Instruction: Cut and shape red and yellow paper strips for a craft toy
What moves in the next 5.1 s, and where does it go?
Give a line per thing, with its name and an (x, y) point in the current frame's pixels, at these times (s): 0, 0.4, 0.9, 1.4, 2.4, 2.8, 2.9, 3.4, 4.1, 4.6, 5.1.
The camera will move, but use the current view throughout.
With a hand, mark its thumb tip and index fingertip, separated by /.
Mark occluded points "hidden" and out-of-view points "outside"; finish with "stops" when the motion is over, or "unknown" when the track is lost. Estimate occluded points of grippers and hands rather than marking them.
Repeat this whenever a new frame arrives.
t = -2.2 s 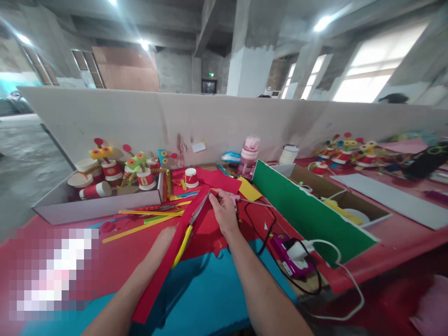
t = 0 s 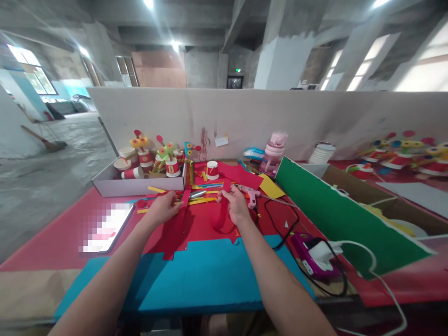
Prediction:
yellow-handled scissors: (188, 197) (194, 200) (173, 208) stops
long red paper strip: (176, 224) (171, 234) hidden hidden (196, 228) (187, 222) (196, 224) (212, 238) (214, 249) (215, 251) (210, 250)
wider red paper strip: (222, 212) (220, 213) (222, 208) (224, 223) hidden hidden hidden hidden hidden hidden hidden
left hand: (182, 203)/(178, 201) (186, 202)/(191, 200) (218, 214)/(217, 201) (182, 220)/(191, 220) (194, 220)/(192, 223) (190, 195)/(190, 197) (199, 204)/(200, 205) (185, 189)/(186, 198) (193, 197)/(188, 200) (186, 199)/(184, 201) (185, 196)/(189, 193)
right hand: (222, 190)/(224, 188) (220, 191)/(221, 190) (227, 186)/(229, 185) (221, 210)/(223, 209) (200, 223)/(201, 220) (204, 187)/(198, 194) (205, 185)/(201, 190) (193, 197)/(189, 211) (189, 205)/(189, 202) (186, 207)/(186, 206) (190, 199)/(190, 203)

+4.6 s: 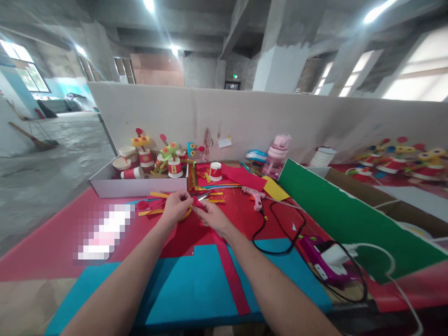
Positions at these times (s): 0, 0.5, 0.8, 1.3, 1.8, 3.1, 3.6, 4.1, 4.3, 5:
long red paper strip: (225, 256) (220, 255) (224, 257) (226, 259) (225, 257) (192, 190) (199, 187) (201, 199) (200, 206) (199, 210)
left hand: (193, 200)/(190, 203) (192, 197)/(195, 194) (195, 203)/(197, 199) (189, 209)/(193, 207) (189, 203)/(192, 205) (161, 183)/(157, 185) (166, 185)/(161, 185) (177, 192)/(178, 190) (188, 200)/(188, 199) (187, 207)/(192, 202)
right hand: (193, 209)/(192, 208) (197, 200)/(196, 205) (192, 206)/(194, 211) (194, 213)/(192, 214) (193, 215)/(191, 217) (224, 193)/(225, 196) (236, 183)/(236, 188) (235, 188)/(235, 186) (200, 206)/(202, 203) (190, 213)/(195, 209)

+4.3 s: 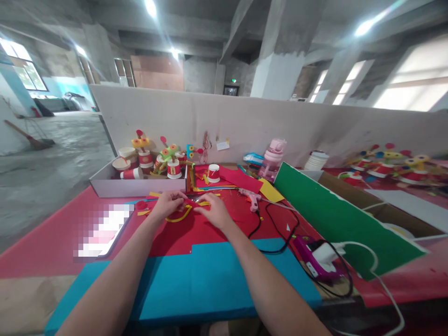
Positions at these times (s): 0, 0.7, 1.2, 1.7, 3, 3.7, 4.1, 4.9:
long red paper strip: (198, 206) (197, 211) (225, 217) (228, 219) stops
right hand: (198, 206)/(200, 204) (189, 213)/(193, 210) (190, 211)/(197, 210) (190, 211)/(197, 209) (192, 206)/(193, 204) stops

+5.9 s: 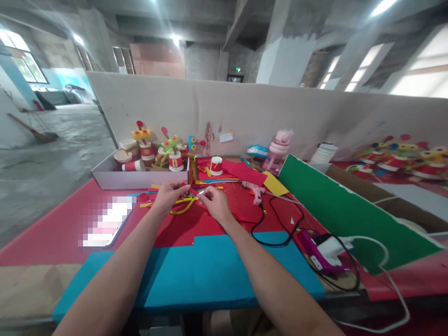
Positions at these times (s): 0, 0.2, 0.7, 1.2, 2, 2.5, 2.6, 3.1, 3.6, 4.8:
long red paper strip: (233, 210) (234, 210) (233, 210) (231, 209) (194, 192) (194, 192) (194, 192) (193, 192) (189, 189) (189, 188)

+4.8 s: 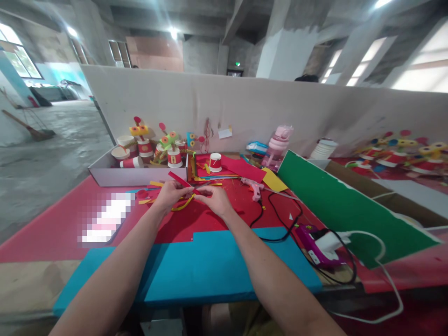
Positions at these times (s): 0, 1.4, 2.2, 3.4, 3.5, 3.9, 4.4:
long red paper strip: (188, 185) (186, 186) (186, 186) (198, 196) stops
left hand: (196, 189)/(192, 192) (175, 173)/(173, 179) (184, 180)/(181, 186) (193, 195)/(195, 197) stops
right hand: (194, 196)/(194, 194) (195, 198)/(196, 200) (195, 197)/(196, 201) (202, 197)/(199, 195) (201, 197)/(198, 193) (205, 197)/(201, 196) (203, 196)/(203, 197)

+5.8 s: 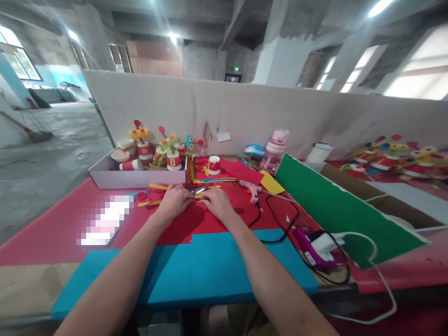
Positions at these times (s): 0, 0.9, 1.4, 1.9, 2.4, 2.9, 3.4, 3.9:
long red paper strip: (197, 201) (196, 200) (196, 200) (195, 200) (196, 198) (196, 198) (196, 199) (203, 187)
right hand: (199, 201)/(201, 201) (199, 203)/(199, 203) (200, 200)/(199, 192) (202, 198)/(202, 196) (202, 197)/(203, 199) (202, 195)/(200, 194) (201, 198)/(198, 200) (200, 193)/(200, 191)

